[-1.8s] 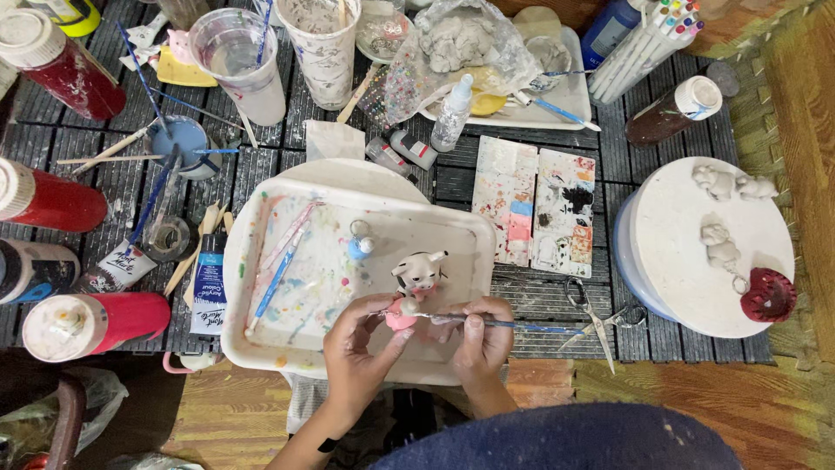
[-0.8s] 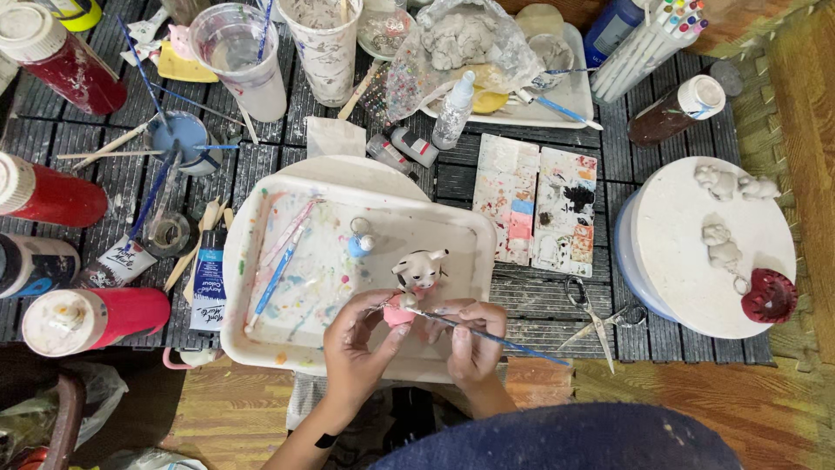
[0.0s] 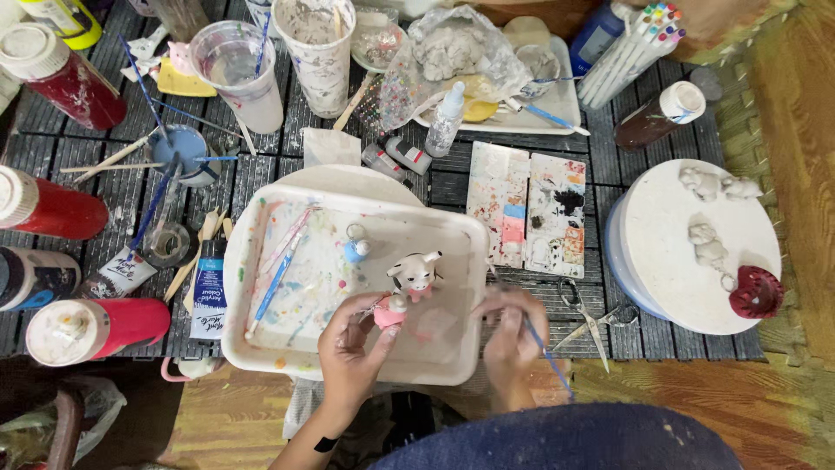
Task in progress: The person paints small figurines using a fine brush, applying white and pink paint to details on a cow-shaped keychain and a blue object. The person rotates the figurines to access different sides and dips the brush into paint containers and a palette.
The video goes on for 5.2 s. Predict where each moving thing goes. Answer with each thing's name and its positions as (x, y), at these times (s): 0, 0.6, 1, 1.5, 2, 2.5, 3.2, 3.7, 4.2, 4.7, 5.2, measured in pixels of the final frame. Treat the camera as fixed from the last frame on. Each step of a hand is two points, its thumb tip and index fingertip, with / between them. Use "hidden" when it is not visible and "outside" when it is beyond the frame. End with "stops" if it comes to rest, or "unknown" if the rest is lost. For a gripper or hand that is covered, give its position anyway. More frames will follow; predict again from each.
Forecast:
fine blue paintbrush: (538, 342) (488, 358) (485, 351) (576, 285) (566, 158) (546, 157) (540, 160) (530, 153) (529, 156) (531, 160) (579, 215)
left hand: (396, 328)/(380, 299) (403, 332)/(383, 303) (404, 330)/(382, 303) (395, 328)/(374, 299) (380, 323)/(361, 292) stops
right hand: (513, 312)/(505, 297) (459, 349)/(466, 342) (461, 340)/(466, 330) (567, 266)/(567, 268) (549, 153)/(554, 153) (525, 154)/(529, 153) (524, 157)/(523, 156) (514, 152)/(514, 151) (518, 155)/(515, 156) (519, 158)/(516, 159) (551, 203)/(546, 200)

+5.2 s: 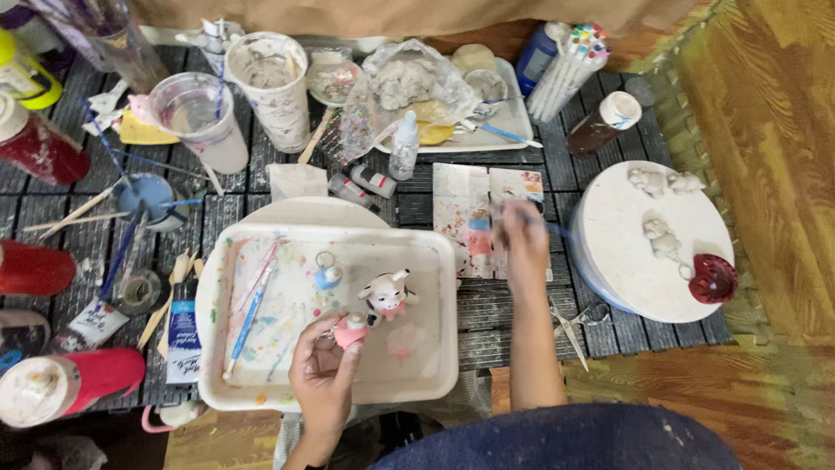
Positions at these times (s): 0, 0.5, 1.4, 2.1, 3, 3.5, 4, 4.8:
pink figurine keychain: (350, 330) (361, 338) stops
fine blue paintbrush: (535, 221) (455, 351) (456, 353) (455, 347) (457, 363) (458, 360) (454, 355) (455, 344)
left hand: (358, 345)/(339, 320) (374, 355)/(348, 329) (376, 353)/(350, 330) (375, 353)/(348, 328) (377, 357)/(351, 334) (376, 357)/(349, 333) (368, 357)/(351, 325) (378, 362)/(351, 328)
right hand: (508, 213)/(504, 210) (426, 345)/(431, 337) (422, 346)/(429, 336) (423, 341)/(429, 331) (415, 349)/(421, 339) (417, 350)/(421, 341) (420, 345)/(426, 338) (423, 339)/(436, 332)

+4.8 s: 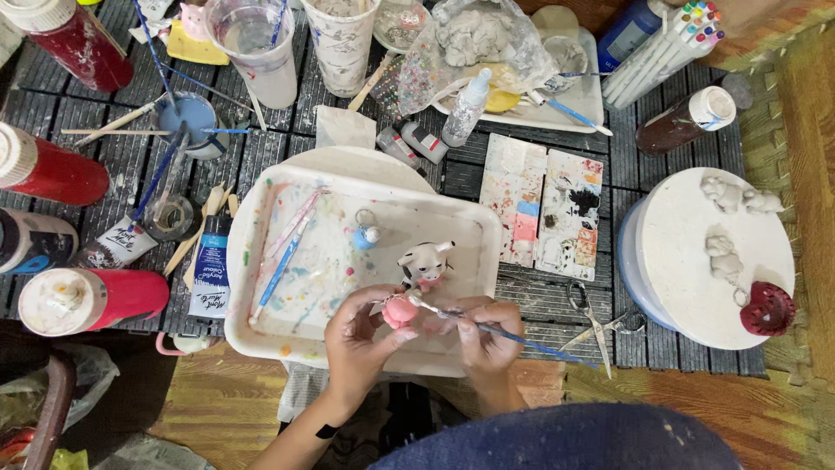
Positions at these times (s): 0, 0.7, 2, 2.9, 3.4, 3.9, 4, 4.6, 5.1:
fine blue paintbrush: (496, 330) (494, 343) (494, 341) (493, 344) (485, 348) (476, 350) stops
right hand: (463, 319)/(477, 314) (446, 319)/(466, 316) (447, 319)/(465, 316) (442, 320)/(463, 317) (440, 319)/(460, 317) (433, 318)/(454, 321) stops

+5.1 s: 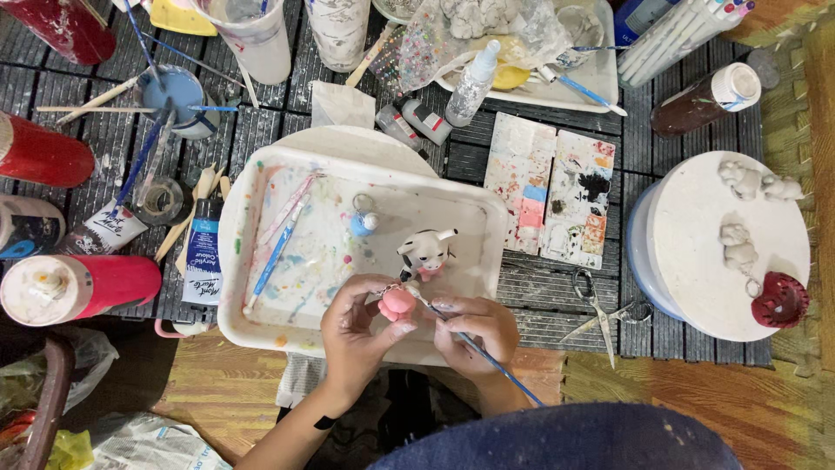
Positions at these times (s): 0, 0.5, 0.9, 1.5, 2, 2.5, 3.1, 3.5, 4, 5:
fine blue paintbrush: (476, 346) (475, 345) (500, 344) (496, 342) (496, 344) (496, 344) (520, 328) (497, 349) (500, 346) (493, 349)
left hand: (413, 325)/(387, 286) (411, 323)/(386, 287) (409, 318)/(386, 282) (420, 322)/(396, 282) (419, 322)/(395, 283) (416, 321)/(391, 282) (400, 312)/(386, 277) (391, 308)/(385, 273) (389, 305)/(383, 274) (398, 308)/(385, 277)
right hand: (434, 314)/(454, 319) (435, 314)/(456, 319) (455, 316)/(474, 317) (443, 307)/(467, 312) (439, 307)/(462, 313) (439, 308)/(462, 315) (465, 306)/(485, 306) (443, 317)/(464, 325) (445, 312)/(468, 320) (441, 313)/(461, 320)

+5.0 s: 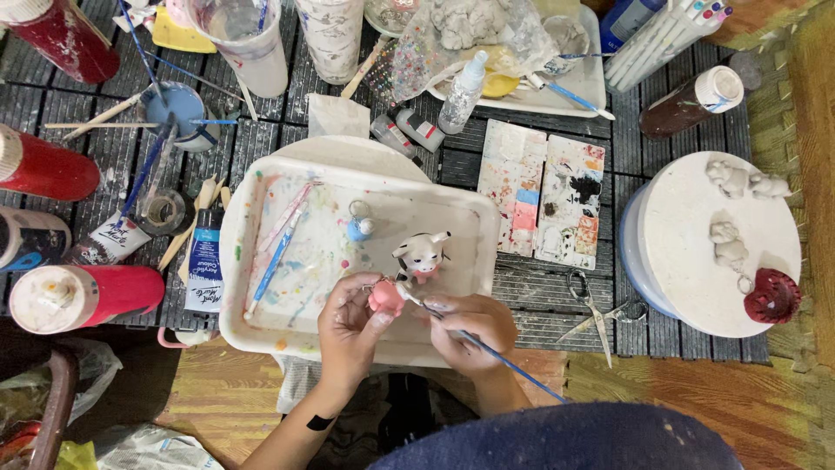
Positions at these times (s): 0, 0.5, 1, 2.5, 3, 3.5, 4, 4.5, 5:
pink figurine keychain: (386, 296) (356, 295) (341, 273) (341, 298) stops
fine blue paintbrush: (484, 346) (531, 320) (523, 291) (142, 315) (138, 292) (48, 372) (263, 178) (344, 205) (282, 350)
paint-stained white tray: (357, 264) (376, 286) (374, 318) stops
pink paint bottle with white lid: (87, 295) (87, 295) (87, 295) (130, 293) (118, 308) (56, 340) (96, 298) stops
jar of white paint: (31, 238) (31, 238) (31, 238) (31, 238) (31, 238) (31, 238) (31, 238) outside (241, 297)
black jar lid: hidden outside outside outside outside outside outside outside (238, 327)
small paint-crusted cap: (56, 291) (56, 291) (56, 291) (115, 283) (119, 251) (123, 223) (126, 199) stops
left hand: (392, 310)/(379, 280) (369, 312)/(353, 271) (351, 287)/(328, 243) (173, 283)/(104, 284) (153, 298)/(68, 310) (138, 315)/(67, 313) (149, 281)/(68, 289) (34, 227)/outside (251, 288)/(217, 258)
right hand: (434, 313)/(452, 318) (493, 296)/(507, 295) (486, 268)/(501, 266) (96, 323)/(80, 274) (75, 264)/(94, 244) outside/(11, 339) (222, 154)/(217, 140) (293, 170)/(295, 158) (190, 326)/(254, 306)

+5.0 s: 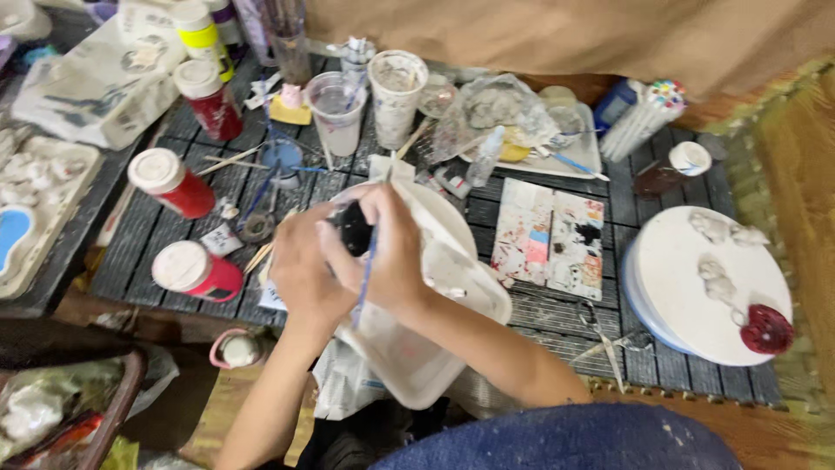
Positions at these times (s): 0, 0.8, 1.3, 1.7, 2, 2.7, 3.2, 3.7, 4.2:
fine blue paintbrush: (370, 255) (503, 222) (577, 263) (532, 245) (520, 225) (548, 242) (557, 227) stops
jar of white paint: (333, 242) (478, 190) (484, 191) (488, 195) (489, 198) (475, 186) (469, 192) (468, 196) (470, 200)
black jar lid: (350, 228) (511, 197) hidden hidden hidden hidden hidden hidden hidden
left hand: (343, 232)/(329, 203) (482, 233)/(483, 173) (482, 224)/(493, 161) (484, 224)/(501, 165) (482, 229)/(501, 166) (470, 218)/(481, 157) (462, 221)/(474, 163) (458, 227)/(474, 167) (461, 228)/(478, 170)
right hand: (318, 228)/(360, 218) (491, 200)/(508, 184) (555, 241)/(559, 241) (519, 239)/(525, 236) (507, 223)/(520, 221) (555, 244)/(556, 249) (560, 227)/(561, 227) (550, 223)/(550, 221) (555, 229)/(554, 221)

